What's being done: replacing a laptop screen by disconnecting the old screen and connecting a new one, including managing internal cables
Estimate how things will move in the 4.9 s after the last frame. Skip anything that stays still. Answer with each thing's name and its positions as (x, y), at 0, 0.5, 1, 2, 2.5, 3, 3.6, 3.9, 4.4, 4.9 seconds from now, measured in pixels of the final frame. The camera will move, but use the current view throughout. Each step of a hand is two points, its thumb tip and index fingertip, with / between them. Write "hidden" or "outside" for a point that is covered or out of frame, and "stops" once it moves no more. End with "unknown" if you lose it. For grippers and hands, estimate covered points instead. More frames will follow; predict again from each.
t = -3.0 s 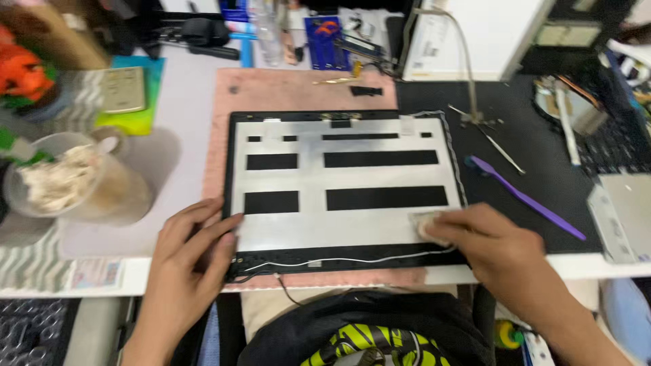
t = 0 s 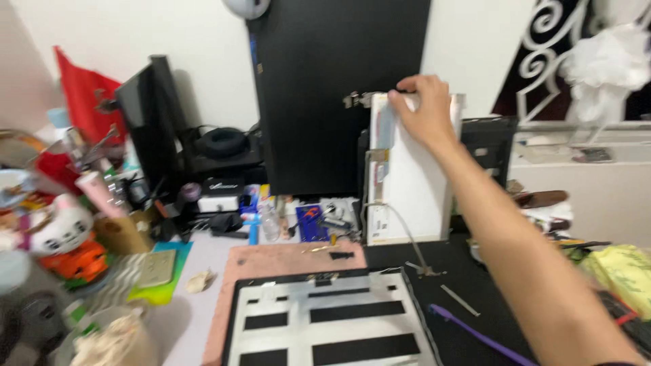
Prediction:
laptop LCD panel with hinges: (412, 171) (416, 178) (427, 169) (410, 340) (367, 228) (331, 316) (328, 338) (328, 349) (331, 346) (329, 331)
thin beige display and webcam cable: (415, 244) (418, 250) (398, 229) (331, 335) (303, 261) (353, 338) hidden hidden hidden hidden
right hand: (391, 94)/(399, 88) (364, 120)/(379, 107) (426, 91)/(468, 96) unknown

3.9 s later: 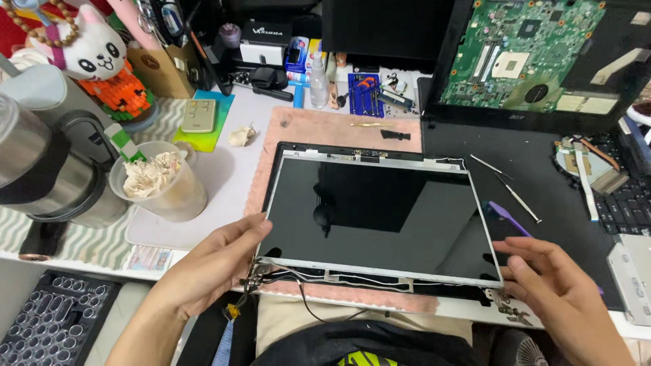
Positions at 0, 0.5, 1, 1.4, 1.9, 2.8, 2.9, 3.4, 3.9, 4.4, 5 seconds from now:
laptop LCD panel with hinges: (376, 219) (377, 216) (377, 202) (375, 212) (374, 217) stops
left hand: (266, 223)/(272, 217) (266, 233)/(270, 222) (268, 222)/(274, 206) (269, 226)/(273, 213) (267, 222)/(267, 208) (268, 212)/(270, 212) (266, 211)/(270, 212) (271, 213)/(271, 210) (290, 176)/(290, 178) (337, 151)/(338, 147) (337, 148)/(340, 145)
right hand: (529, 236)/(511, 218) (503, 272)/(507, 236) (498, 270)/(513, 238) (493, 274)/(502, 247) (439, 203)/(436, 197) (354, 150)/(353, 156) (354, 148)/(353, 152) (351, 144)/(352, 150) (344, 148)/(351, 147) (345, 148)/(354, 146) (350, 147)/(354, 149)

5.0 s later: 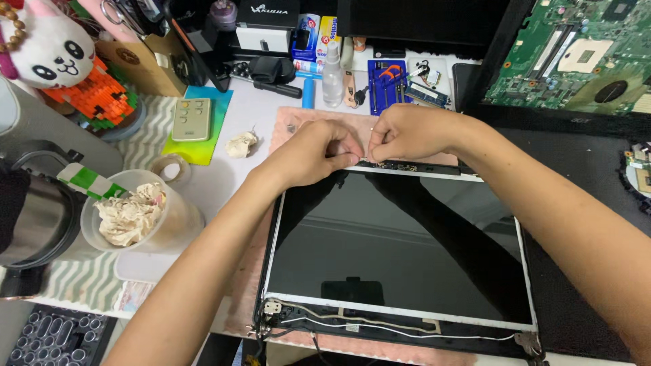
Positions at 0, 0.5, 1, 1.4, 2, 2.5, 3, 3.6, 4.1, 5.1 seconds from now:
left hand: (355, 163)/(360, 158) (353, 162)/(356, 159) (357, 164)/(355, 158) (363, 168)/(362, 161) (369, 165)/(363, 161) (371, 165)/(369, 163) (371, 166)/(365, 162) (374, 166)/(366, 163) (376, 166)/(367, 163) (370, 168)/(366, 167)
right hand: (371, 161)/(376, 160) (373, 163)/(376, 160) (371, 162)/(375, 159) (415, 158)/(411, 155) (401, 159)/(396, 158) (401, 160)/(401, 158) (404, 164)/(403, 160) stops

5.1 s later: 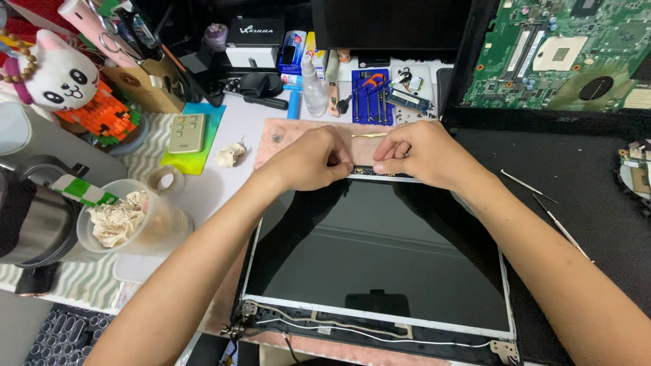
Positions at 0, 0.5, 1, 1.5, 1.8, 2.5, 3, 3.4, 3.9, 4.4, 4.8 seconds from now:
thin beige display and webcam cable: (352, 170) (351, 170) (351, 170) (352, 169) (352, 169) (353, 170) (352, 170) (345, 170) (331, 169) stops
left hand: (347, 174)/(345, 173) (344, 172)/(343, 170) (346, 172)/(345, 170) (350, 171)/(346, 170) (351, 171)/(345, 170) (349, 172)/(345, 170) (349, 175)/(349, 168) (337, 173)/(342, 162) (322, 175)/(326, 169) (325, 172)/(327, 169) (329, 168)/(329, 165)
right hand: (382, 171)/(379, 161) (381, 172)/(379, 162) (381, 171)/(380, 162) (382, 172)/(379, 164) (382, 172)/(380, 165) (382, 170)/(380, 164) (381, 171)/(380, 166) (381, 171)/(380, 165) (343, 170)/(345, 167) stops

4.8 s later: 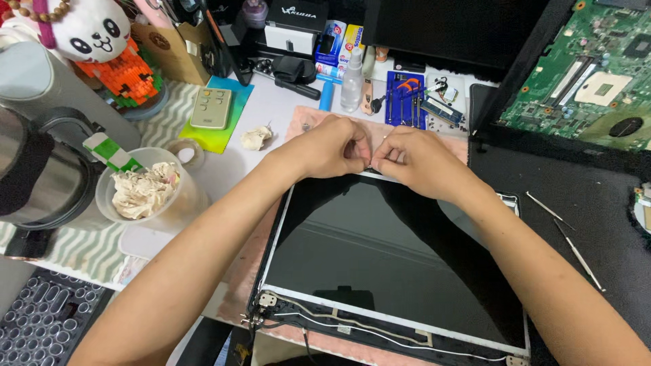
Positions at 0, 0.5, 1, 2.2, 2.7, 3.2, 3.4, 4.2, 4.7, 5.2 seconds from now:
thin beige display and webcam cable: (370, 169) (374, 168) (378, 169) (381, 171) (389, 171) (376, 171) (373, 171) (365, 170) (354, 164) hidden
left hand: (363, 167)/(363, 165) (363, 169)/(364, 165) (367, 171)/(366, 168) (374, 173)/(376, 167) (381, 169)/(388, 161) (363, 169)/(365, 165) (358, 168)/(359, 166) (322, 172)/(325, 162) (326, 181)/(322, 162) (324, 182)/(309, 131)
right hand: (379, 168)/(379, 164) (387, 171)/(383, 165) (402, 169)/(396, 167) (412, 180)/(413, 172) (416, 180)/(415, 165) (417, 182)/(416, 167) (418, 182)/(418, 167) (414, 170)/(410, 166) (359, 165)/(350, 159) (360, 165)/(346, 164)

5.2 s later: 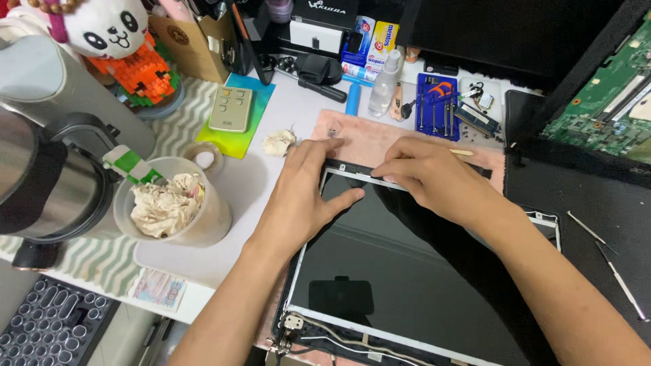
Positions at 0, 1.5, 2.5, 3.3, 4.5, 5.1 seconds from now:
thin beige display and webcam cable: hidden (394, 182) (396, 185) (407, 184) (417, 186) (420, 187)
left hand: (357, 198)/(344, 142) (353, 186)/(361, 171) (361, 353)/(355, 332) (396, 203)/(397, 196) (414, 188)/(407, 181) (415, 191)/(409, 185)
right hand: (394, 179)/(380, 178) (397, 187)/(393, 174) (407, 174)/(400, 167) (423, 188)/(414, 172) (434, 192)/(433, 181) (455, 190)/(449, 185)

